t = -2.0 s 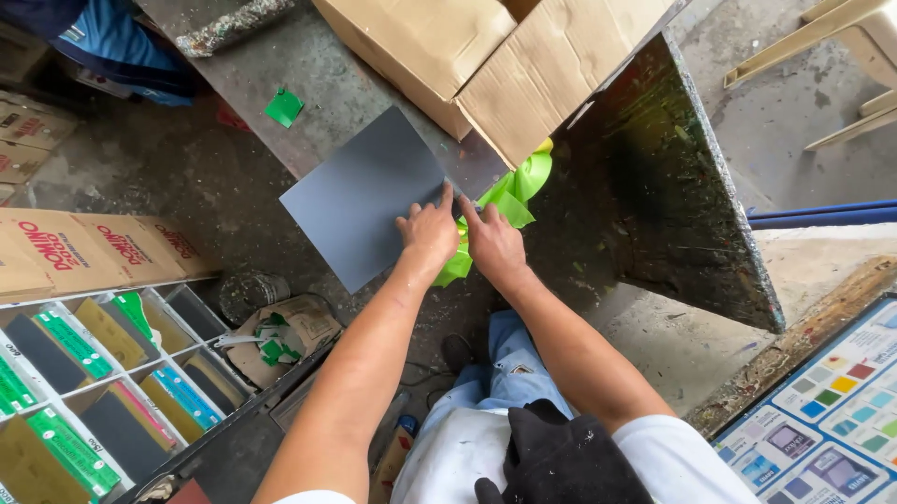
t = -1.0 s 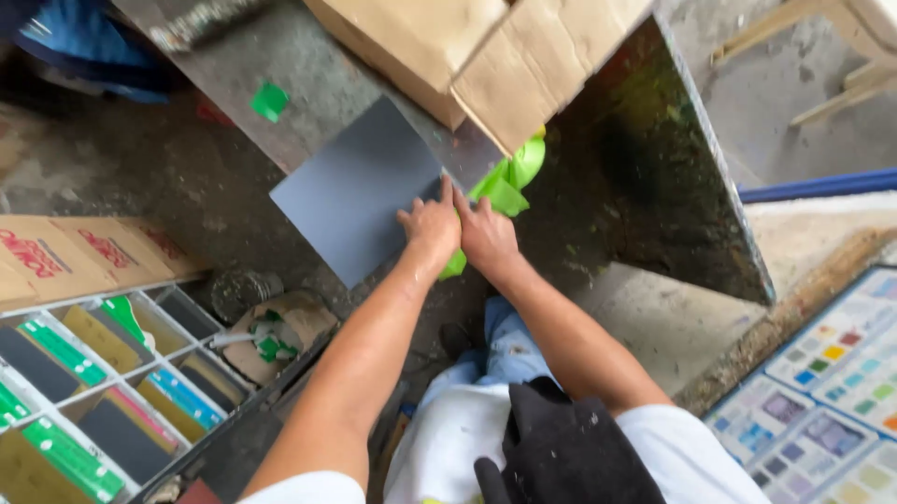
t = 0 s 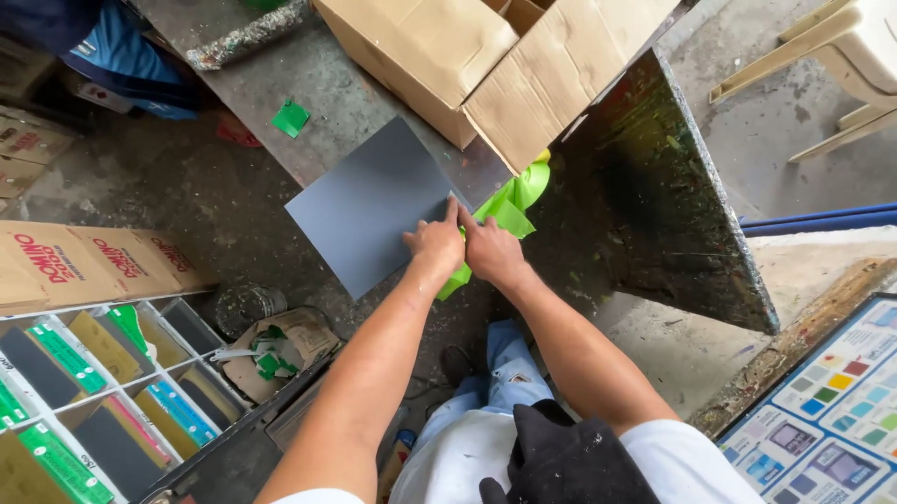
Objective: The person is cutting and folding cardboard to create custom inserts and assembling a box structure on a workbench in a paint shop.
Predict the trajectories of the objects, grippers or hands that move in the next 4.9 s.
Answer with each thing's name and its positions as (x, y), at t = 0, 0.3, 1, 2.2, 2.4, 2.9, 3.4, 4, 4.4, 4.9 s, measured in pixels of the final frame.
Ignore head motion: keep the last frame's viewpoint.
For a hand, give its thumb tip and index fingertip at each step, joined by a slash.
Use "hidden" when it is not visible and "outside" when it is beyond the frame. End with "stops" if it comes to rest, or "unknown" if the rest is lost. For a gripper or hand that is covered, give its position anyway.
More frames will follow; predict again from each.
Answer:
gray sandpaper sheet: (371, 204) (369, 204) (371, 211) (374, 208) (370, 208) (365, 211) (364, 209) (373, 210) (365, 221) (353, 194)
small knife: (457, 204) (457, 202) (458, 210) (501, 214) (491, 215) (469, 213) (467, 200) (529, 260) (531, 261) (451, 213)
left hand: (450, 242)/(453, 200) (449, 232)/(450, 195) (453, 252)/(452, 208) (424, 278)/(416, 257) (458, 241)/(440, 210) (455, 236)/(443, 216) (454, 241)/(442, 215) (342, 251)/(292, 255) (302, 236)/(287, 204) (405, 221)/(388, 189)
right hand: (471, 241)/(458, 210) (473, 230)/(457, 201) (475, 243)/(458, 212) (504, 206)/(498, 212) (491, 206)/(488, 206) (468, 208)/(477, 214) (465, 198)/(477, 208) (536, 250)/(528, 256) (534, 255)/(536, 243) (462, 232)/(455, 212)

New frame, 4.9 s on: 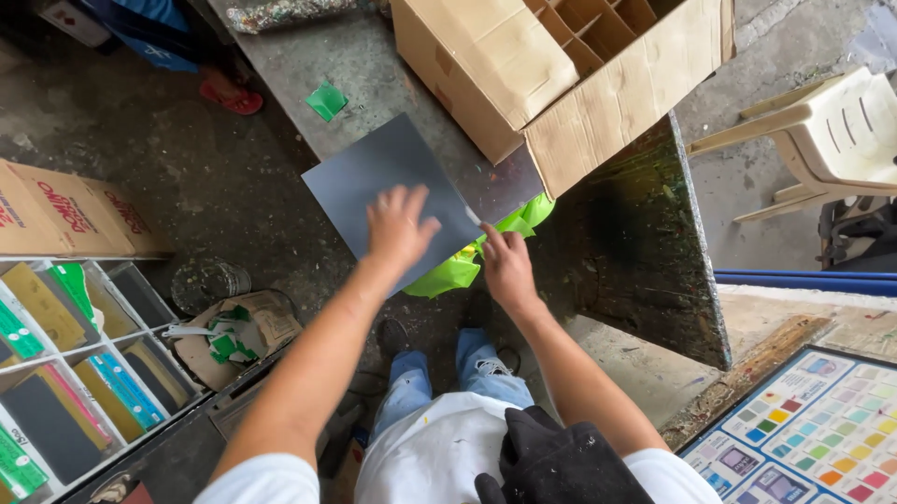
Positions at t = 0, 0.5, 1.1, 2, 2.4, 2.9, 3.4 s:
gray sandpaper sheet: (387, 189) (386, 195) (384, 204) (384, 201) (381, 201) (380, 201) (395, 209)
small knife: (479, 224) (468, 224) (469, 232) (479, 227) (478, 228) (478, 227) (556, 299)
left hand: (433, 224)/(422, 190) (451, 259)/(439, 217) (451, 268)/(441, 223) (453, 261)/(439, 215) (452, 261)/(438, 215) (451, 261)/(437, 213) (382, 236)/(338, 222)
right hand: (486, 243)/(483, 224) (480, 251)/(472, 226) (478, 258)/(471, 231) (477, 226)/(486, 231) (478, 228)/(490, 240) (478, 227)/(488, 237) (557, 283)/(550, 292)

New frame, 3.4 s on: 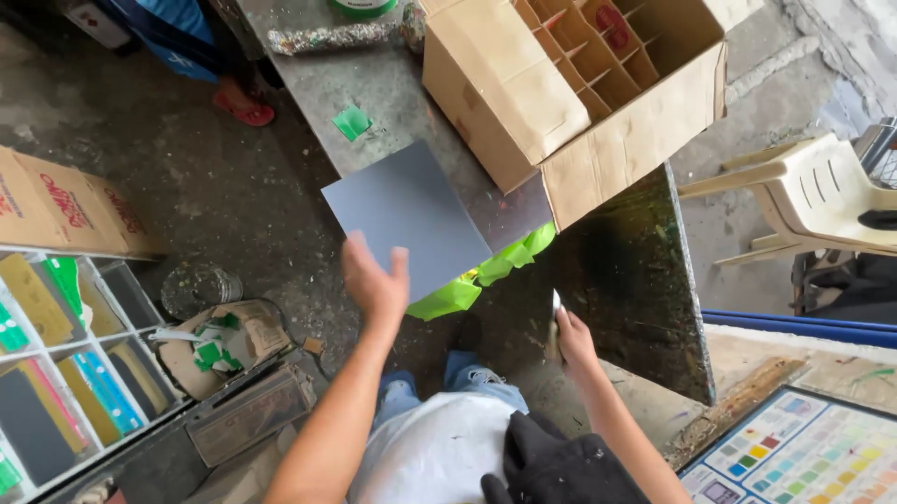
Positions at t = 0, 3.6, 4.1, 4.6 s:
gray sandpaper sheet: (409, 224) outside hidden hidden
small knife: (554, 322) (461, 211) (449, 227) (572, 162)
left hand: (396, 248)/(354, 232) outside/(15, 473) (120, 252)/(121, 246) unknown
right hand: (556, 307)/(548, 315) (459, 214)/(457, 216) (445, 239)/(447, 215) (569, 179)/(569, 153)

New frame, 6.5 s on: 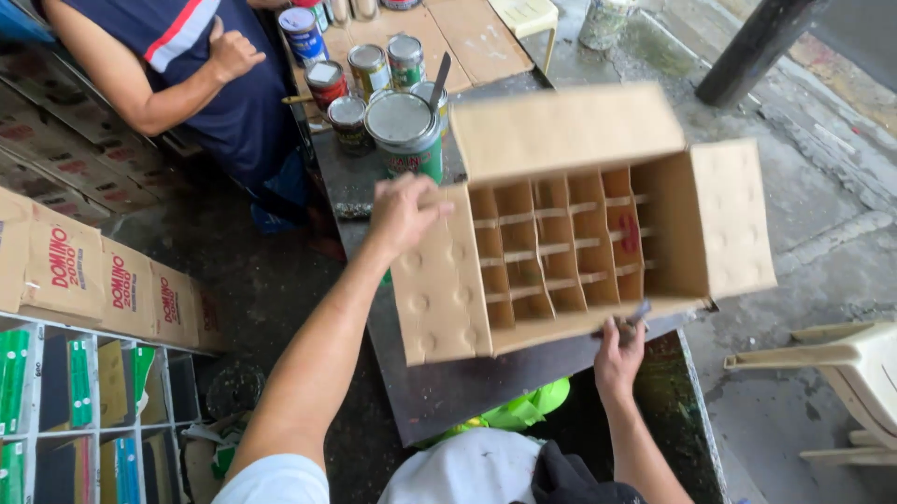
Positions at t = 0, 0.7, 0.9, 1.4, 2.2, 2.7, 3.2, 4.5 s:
small knife: (634, 322) (542, 337) (521, 327) (512, 374) (476, 314) (474, 333) (473, 334) (480, 358)
cardboard box with dividers: (575, 238) (571, 225) (585, 226) (582, 257) (582, 236) (578, 244) (579, 243) (585, 251)
left hand: (453, 211)/(435, 195) (441, 306)/(431, 299) (441, 303)/(434, 300) (426, 309)/(419, 307) (430, 324)/(427, 321) (431, 331)/(427, 332) (434, 334)/(430, 332) (455, 339)/(441, 312)
right hand: (609, 321)/(612, 319) (534, 341)/(535, 333) (517, 336)/(520, 331) (503, 375)/(507, 370) (469, 332)/(466, 323) (467, 346)/(471, 339) (465, 342)/(474, 339) (473, 360)/(488, 369)

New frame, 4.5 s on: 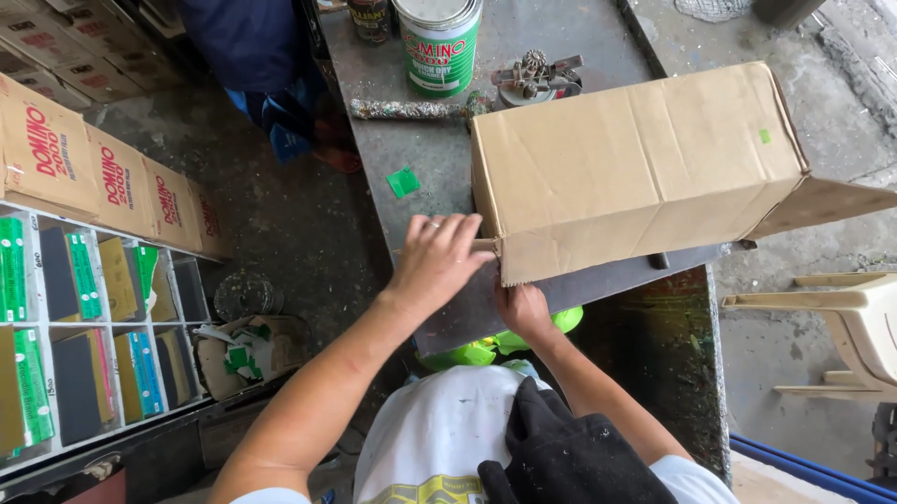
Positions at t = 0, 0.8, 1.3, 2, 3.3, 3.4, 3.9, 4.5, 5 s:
small knife: (500, 277) (495, 267) (525, 314) (569, 192) (734, 213) (733, 217) (652, 256) (673, 238) (674, 208)
cardboard box with dividers: (638, 168) (637, 155) (634, 144) (617, 103) (719, 97) (715, 97) (612, 153) stops
short cardboard flap: hidden hidden (445, 195) (425, 244) (454, 186) stops
left hand: (489, 253)/(478, 223) (495, 214)/(480, 213) (475, 93)/(459, 96) (364, 235)/(361, 237) (589, 179)/(589, 73) (581, 167)/(576, 70) (474, 169)/(451, 120) (445, 186)/(436, 177) (392, 123)/(371, 62)
right hand: (494, 279)/(508, 289) (489, 269)/(504, 270) (525, 318)/(535, 319) (555, 191)/(559, 192) (685, 216)/(707, 205) (692, 227)/(716, 216) (637, 245)/(653, 243) (656, 224)/(670, 228) (667, 196)/(676, 197)

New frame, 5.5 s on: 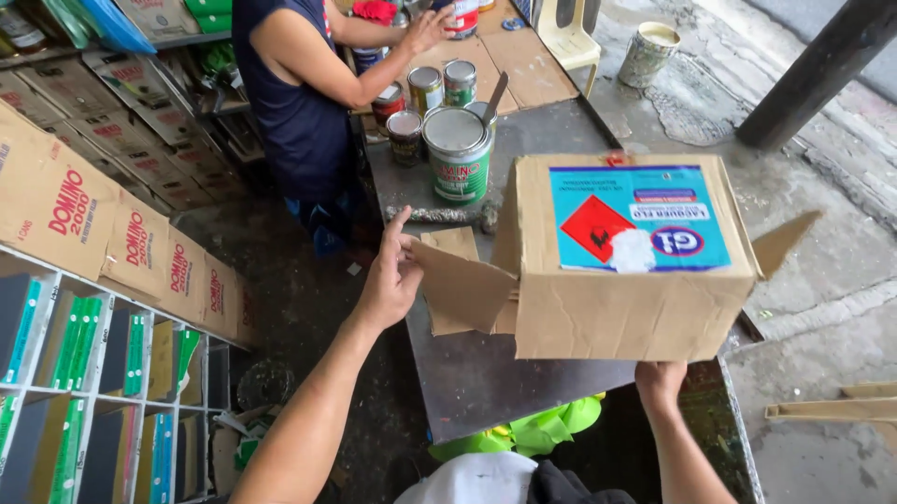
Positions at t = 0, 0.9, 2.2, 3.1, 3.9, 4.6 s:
small knife: (634, 300) (549, 301) (510, 319) (510, 325) (501, 317) (585, 351)
cardboard box with dividers: (624, 259) (632, 249) (621, 235) (632, 228) (617, 200) (596, 199)
left hand: (414, 264)/(407, 211) (476, 279)/(476, 264) (474, 282)/(466, 279) (537, 270)/(509, 270) (526, 186)/(504, 185) (525, 123)/(499, 132)
right hand: (659, 352)/(687, 331) (548, 323)/(546, 316) (502, 321)/(511, 312) (502, 326)/(509, 323) (497, 332)/(506, 331) (562, 360)/(570, 358)

